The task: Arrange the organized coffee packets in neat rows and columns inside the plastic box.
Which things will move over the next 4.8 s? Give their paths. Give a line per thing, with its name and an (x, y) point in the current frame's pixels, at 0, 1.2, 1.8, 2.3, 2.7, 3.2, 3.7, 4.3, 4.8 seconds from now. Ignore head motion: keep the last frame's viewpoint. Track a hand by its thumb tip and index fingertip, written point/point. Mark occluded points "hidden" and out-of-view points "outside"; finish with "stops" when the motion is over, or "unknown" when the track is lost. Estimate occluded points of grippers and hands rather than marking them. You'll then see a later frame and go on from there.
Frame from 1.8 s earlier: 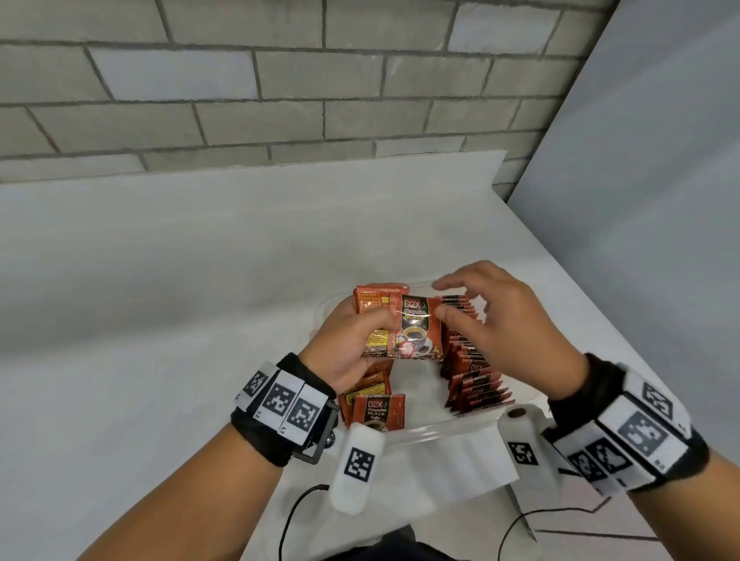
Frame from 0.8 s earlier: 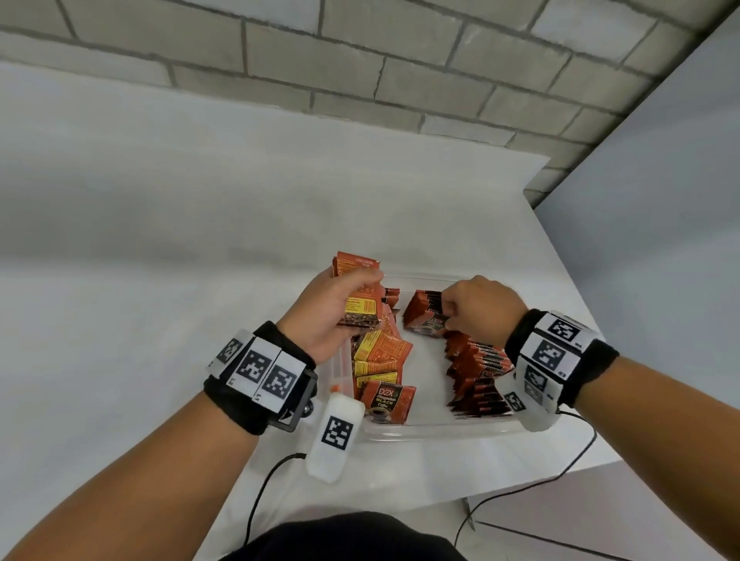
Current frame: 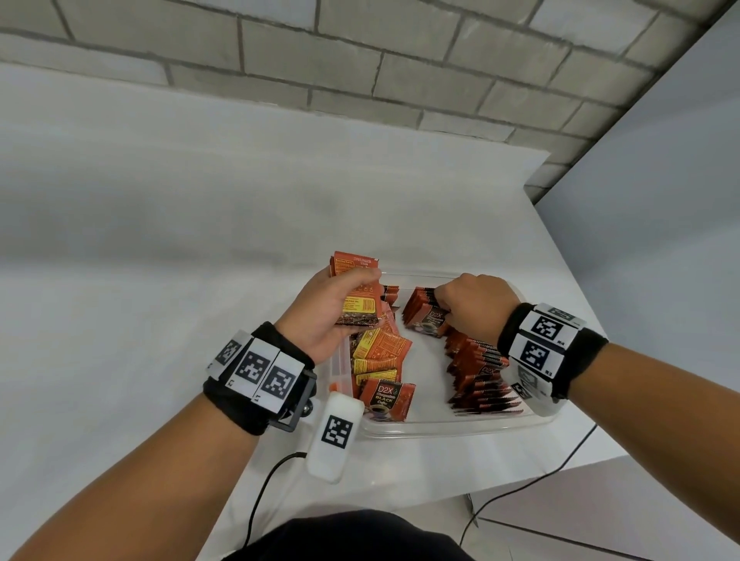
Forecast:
small stack of orange coffee packets: (356, 289) (419, 315) (410, 302) (403, 295) (372, 292) (371, 295) (372, 295) (372, 295) (404, 306)
orange and black coffee packet: (428, 315) (459, 323) hidden hidden hidden hidden hidden hidden hidden
orange and black coffee packet: hidden (461, 285) (454, 300) (450, 308) (442, 309) (426, 316) (427, 314) (429, 316) hidden
left hand: (380, 271)/(382, 270) (434, 253)/(455, 291) (448, 305)/(451, 290) (433, 308)/(446, 275) (394, 268)/(399, 260) (390, 267)/(396, 265) (390, 269)/(397, 266) (385, 273)/(401, 266) (453, 314)/(453, 302)
right hand: (453, 304)/(453, 305) (480, 290)/(495, 289) (460, 325)/(474, 296) (468, 313)/(465, 287) (466, 295)/(462, 294) (448, 316)/(444, 316) (456, 313)/(454, 315) (444, 317)/(454, 309) (446, 323)/(447, 280)

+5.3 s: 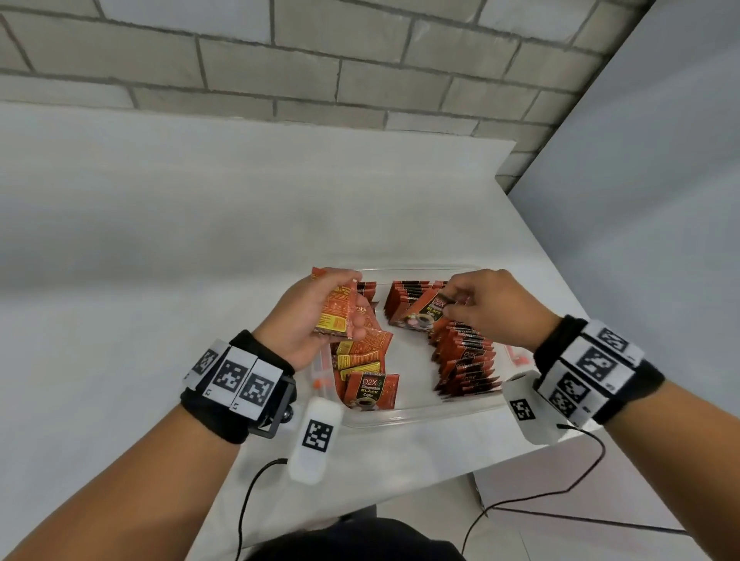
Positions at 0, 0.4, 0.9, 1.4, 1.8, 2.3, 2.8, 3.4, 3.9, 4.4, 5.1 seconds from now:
small stack of orange coffee packets: (335, 307) (327, 306) (329, 302) (328, 302) (329, 304) (379, 307) (420, 297) (448, 273) (411, 311) stops
orange and black coffee packet: (424, 310) (407, 308) (407, 308) (408, 312) (409, 313) (419, 321) (419, 321) (419, 321) hidden hidden hidden
left hand: (362, 272)/(367, 274) (352, 272)/(357, 273) (348, 270)/(358, 268) (347, 271)/(358, 270) (349, 274)/(357, 271) (389, 295)/(397, 287) (408, 283)/(411, 264) (378, 255)/(380, 246) (327, 291)/(320, 279) (326, 297)/(325, 270) (325, 298)/(325, 270)
right hand: (443, 308)/(442, 307) (426, 310)/(426, 307) (429, 305)/(435, 303) (427, 307)/(433, 302) (426, 311)/(432, 304) (400, 298)/(400, 281) (445, 317)/(443, 298) (461, 264)/(453, 258) (430, 310)/(424, 314) (434, 306)/(432, 310) (427, 310)/(426, 306)

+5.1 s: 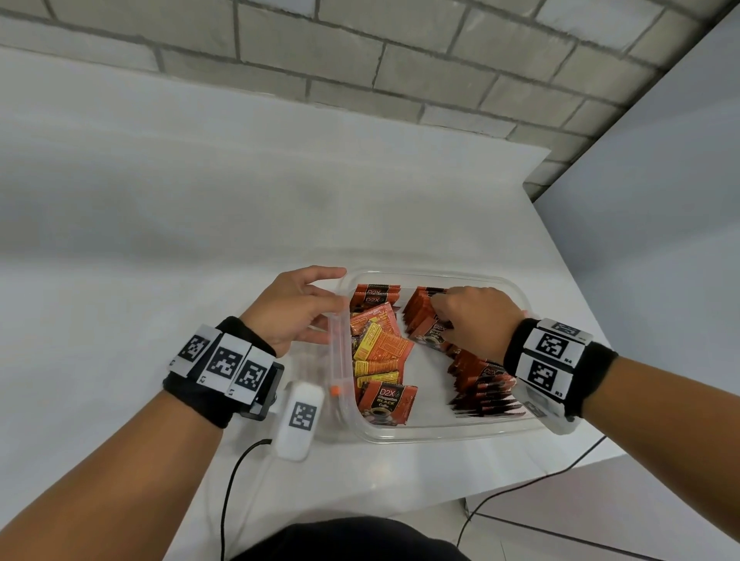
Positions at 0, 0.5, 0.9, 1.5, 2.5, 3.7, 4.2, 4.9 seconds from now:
thick bunch of orange coffee packets: (383, 369) (383, 369) (383, 369) (381, 365) (395, 393) (396, 398) (396, 393) (446, 334)
left hand: (349, 300)/(350, 270) (349, 299)/(349, 270) (349, 299)/(347, 273) (351, 298)/(349, 272) (349, 298)/(348, 274) (349, 297)/(347, 274) (349, 298)/(346, 278) (397, 244)/(388, 220)
right hand: (451, 320)/(450, 317) (451, 327)/(459, 317) (386, 354)/(403, 345) (370, 371)/(370, 325) (398, 391)/(392, 378) (404, 400)/(389, 386) (398, 398)/(387, 379) (445, 340)/(428, 319)

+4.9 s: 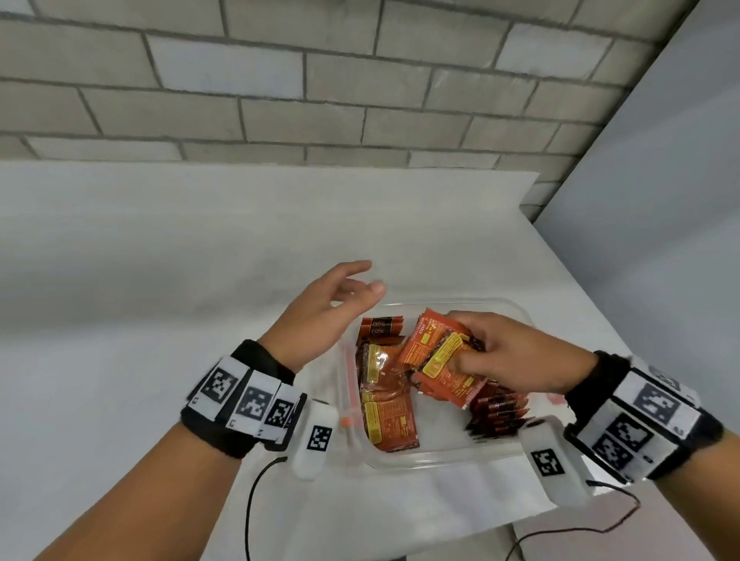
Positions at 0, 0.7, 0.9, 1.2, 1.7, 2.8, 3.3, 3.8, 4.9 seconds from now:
thick bunch of orange coffee packets: (442, 356) (477, 330) (472, 330) (479, 326) (488, 331) (473, 325) (477, 328) (469, 329) (469, 334)
left hand: (380, 278)/(375, 258) (480, 335)/(503, 335) (490, 338)/(498, 331) (486, 333)/(483, 321) (481, 337)/(482, 337) (467, 311)/(476, 316) (484, 291)/(486, 309) (489, 306)/(501, 308) (485, 330)/(494, 324)
right hand: (442, 362)/(424, 344) (487, 340)/(498, 274) (491, 339)/(501, 284) (527, 321)/(515, 322) (536, 317)/(522, 309) (519, 318)/(505, 304) (512, 313)/(499, 300) (477, 311)/(471, 291) (494, 317)/(502, 275)

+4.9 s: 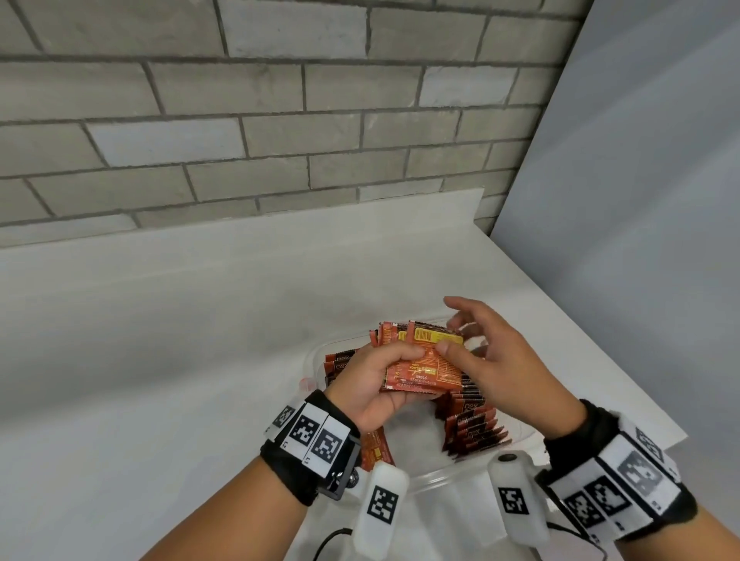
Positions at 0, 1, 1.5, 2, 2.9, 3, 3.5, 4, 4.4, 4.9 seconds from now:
thick bunch of orange coffee packets: (417, 357) (348, 348) (308, 354) (308, 354) (308, 355) (308, 355) (346, 349) (370, 362) (363, 357) (336, 343)
orange and black coffee packet: hidden (417, 329) (400, 373) (399, 375) (404, 378) (405, 378) (418, 396) (418, 396) (418, 396) hidden
orange and black coffee packet: hidden hidden hidden hidden hidden hidden (376, 373) (398, 341) (400, 363) (409, 371)
left hand: (430, 351)/(441, 343) (371, 322)/(377, 325) (321, 326)/(328, 327) (321, 326)/(328, 331) (320, 327)/(328, 333) (320, 327)/(328, 333) (378, 352)/(386, 341) (390, 335)/(406, 342) (394, 370)/(404, 355) (355, 323)/(355, 326)
right hand: (436, 337)/(440, 295) (429, 332)/(427, 324) (424, 379)/(426, 376) (424, 369)/(428, 371) (417, 376)/(427, 365) (415, 374)/(427, 365) (395, 343)/(399, 327) (410, 364)/(424, 359) (408, 376)/(403, 348) (430, 362)/(433, 353)

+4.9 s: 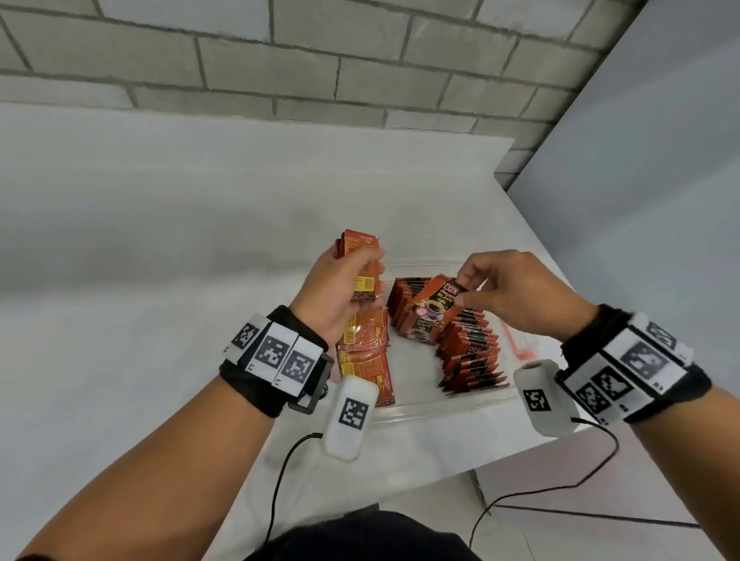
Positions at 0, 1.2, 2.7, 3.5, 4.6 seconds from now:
thick bunch of orange coffee packets: (362, 266) (353, 273) (406, 282) (400, 277) (337, 276)
orange and black coffee packet: (432, 305) (417, 317) (446, 332) (446, 332) hidden
orange and black coffee packet: hidden hidden (450, 293) (450, 283) (417, 326)
left hand: (385, 248)/(384, 251) (371, 258)/(373, 263) (446, 293)/(452, 279) (440, 283)/(441, 277) (355, 257)/(360, 265)
right hand: (453, 300)/(459, 291) (439, 316)/(441, 319) (456, 330)/(457, 297) (465, 291)/(468, 279) (439, 315)/(439, 324)

